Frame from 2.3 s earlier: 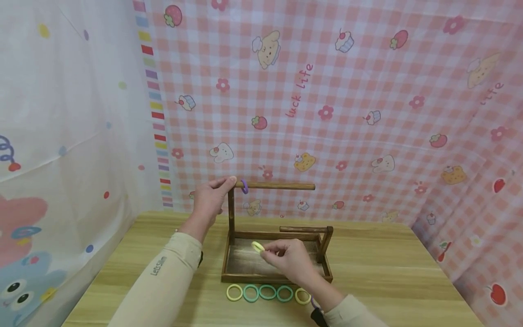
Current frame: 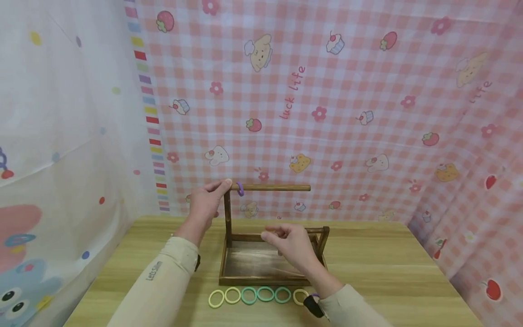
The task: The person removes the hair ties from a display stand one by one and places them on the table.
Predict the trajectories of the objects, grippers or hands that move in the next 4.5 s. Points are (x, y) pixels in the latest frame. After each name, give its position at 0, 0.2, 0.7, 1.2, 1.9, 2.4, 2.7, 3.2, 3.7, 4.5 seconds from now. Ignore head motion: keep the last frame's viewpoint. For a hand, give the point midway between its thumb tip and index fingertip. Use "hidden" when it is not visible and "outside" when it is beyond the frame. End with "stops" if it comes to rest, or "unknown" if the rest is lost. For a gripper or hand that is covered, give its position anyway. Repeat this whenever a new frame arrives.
purple hair tie: (240, 189) (240, 189) (240, 189) (240, 188) (254, 188) (271, 188) (272, 188) (281, 189) (291, 188) (320, 192)
right hand: (260, 229) (256, 212) (241, 193) (235, 191) (248, 192) (264, 192) (266, 192) (275, 192) (285, 192) (309, 195)

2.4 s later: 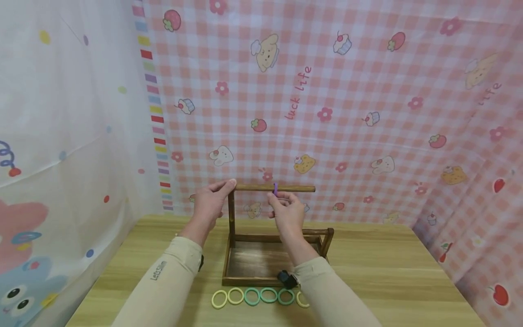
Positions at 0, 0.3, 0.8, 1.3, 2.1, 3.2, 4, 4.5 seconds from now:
purple hair tie: (275, 189) (277, 189) (285, 189) (296, 189) (324, 193) (269, 234) (207, 288) (200, 298)
right hand: (269, 192) (271, 193) (279, 193) (289, 193) (314, 196) (266, 240) (211, 292) (204, 303)

